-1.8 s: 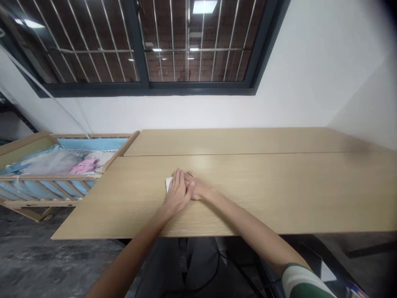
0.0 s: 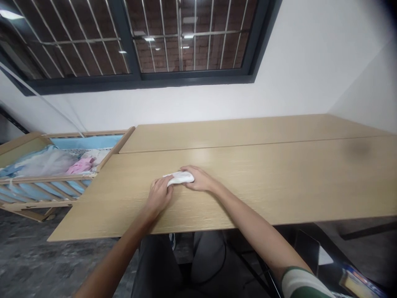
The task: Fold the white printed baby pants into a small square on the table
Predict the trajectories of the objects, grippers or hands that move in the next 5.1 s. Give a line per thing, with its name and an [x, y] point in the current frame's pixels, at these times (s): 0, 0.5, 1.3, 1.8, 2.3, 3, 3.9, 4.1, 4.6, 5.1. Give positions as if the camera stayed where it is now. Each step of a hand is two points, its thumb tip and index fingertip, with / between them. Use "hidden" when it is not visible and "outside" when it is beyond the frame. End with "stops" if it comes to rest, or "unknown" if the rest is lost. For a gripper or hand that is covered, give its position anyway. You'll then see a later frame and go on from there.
white printed baby pants: [179, 178] [177, 175] [183, 186] [181, 184] [182, 187] [182, 186] [157, 191] [141, 196] [132, 200] [132, 201]
left hand: [169, 185]/[174, 177] [167, 181]/[169, 177] [178, 200]/[175, 190] [196, 213]/[189, 198] [195, 211]/[187, 196] [189, 206]/[185, 193] [171, 205]/[172, 197] [156, 207]/[156, 202] [147, 212]/[148, 203] [146, 217]/[148, 203]
right hand: [186, 183]/[180, 170] [180, 179]/[180, 169] [179, 174]/[183, 170] [172, 193]/[162, 181] [179, 180]/[173, 170] [183, 174]/[182, 166] [186, 169]/[185, 171] [186, 169]/[185, 171] stops

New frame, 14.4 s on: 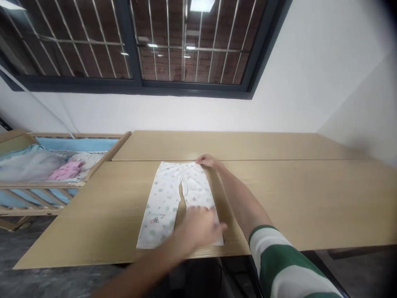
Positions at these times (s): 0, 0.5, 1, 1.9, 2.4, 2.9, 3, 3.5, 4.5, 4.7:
white printed baby pants: [177, 199] [178, 198] [165, 198] [159, 197] [163, 203] [172, 204] [171, 202] [176, 223] [178, 193] [176, 193]
left hand: [221, 219]/[209, 215] [223, 240]/[219, 240] [166, 227]/[163, 247] [159, 259]/[155, 240] [160, 255]/[155, 236] [169, 255]/[171, 237] [161, 258]/[171, 242] [157, 269]/[169, 263] [184, 230]/[179, 221] [182, 230]/[175, 216]
right hand: [196, 163]/[197, 162] [196, 162]/[198, 161] [173, 150]/[176, 146] [137, 245]/[123, 231] [159, 167]/[157, 160] [171, 183]/[168, 182] [173, 214]/[170, 211] [195, 265]/[180, 262] [163, 225]/[149, 211] [166, 210]/[156, 199]

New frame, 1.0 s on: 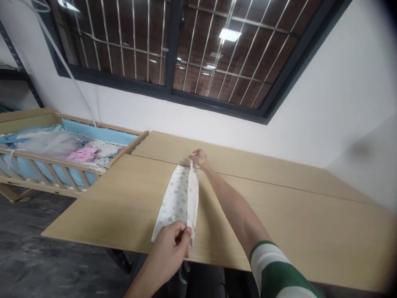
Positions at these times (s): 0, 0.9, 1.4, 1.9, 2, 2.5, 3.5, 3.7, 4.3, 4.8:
white printed baby pants: [182, 199] [177, 197] [176, 205] [189, 207] [188, 204] [200, 224] [195, 198] [192, 197] [191, 199] [192, 188]
left hand: [189, 226]/[184, 244] [170, 258]/[169, 237] [170, 255]/[171, 234] [183, 255]/[186, 238] [175, 256]/[185, 242] [182, 262]/[194, 259] [196, 235]/[191, 225] [194, 234]/[188, 219] [177, 219]/[181, 218] [185, 186]/[182, 185]
right hand: [190, 157]/[193, 153] [157, 238]/[144, 222] [175, 170]/[172, 163] [188, 187]/[184, 185] [190, 216]/[186, 214] [217, 266]/[202, 261] [184, 224]/[171, 208] [181, 211]/[172, 199] [194, 197]/[191, 188] [202, 192]/[198, 188]

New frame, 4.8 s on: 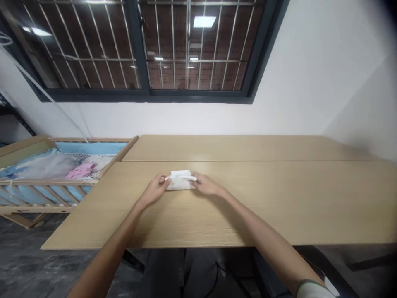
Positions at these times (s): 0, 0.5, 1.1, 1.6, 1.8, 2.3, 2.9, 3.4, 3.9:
white printed baby pants: [181, 180] [182, 178] [182, 178] [182, 179] [181, 178] [185, 185] [188, 184] stops
left hand: [172, 179]/[171, 179] [173, 179]/[172, 173] [184, 185]/[179, 173] [182, 187]/[175, 174] [178, 186]/[176, 174] [177, 183]/[175, 173] [186, 196]/[187, 191] [195, 209]/[198, 194] [182, 184]/[177, 186]
right hand: [191, 182]/[188, 179] [190, 173]/[193, 171] [179, 188]/[173, 177] [187, 186]/[185, 172] [188, 183]/[184, 172] [190, 174]/[196, 168] [189, 172]/[189, 164] [185, 180]/[181, 174] [194, 172]/[194, 169]

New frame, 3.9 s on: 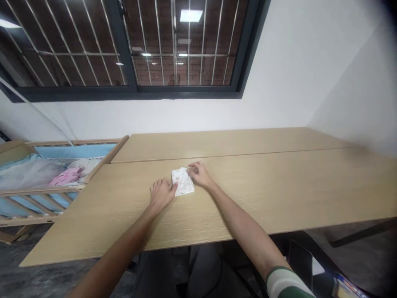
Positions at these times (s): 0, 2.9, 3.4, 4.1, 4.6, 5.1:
white printed baby pants: [182, 181] outside outside [174, 207] [174, 206] [175, 198]
right hand: [188, 170]/[188, 166] outside outside [195, 169]/[193, 168] [192, 165]/[190, 164] [191, 159]/[190, 159]

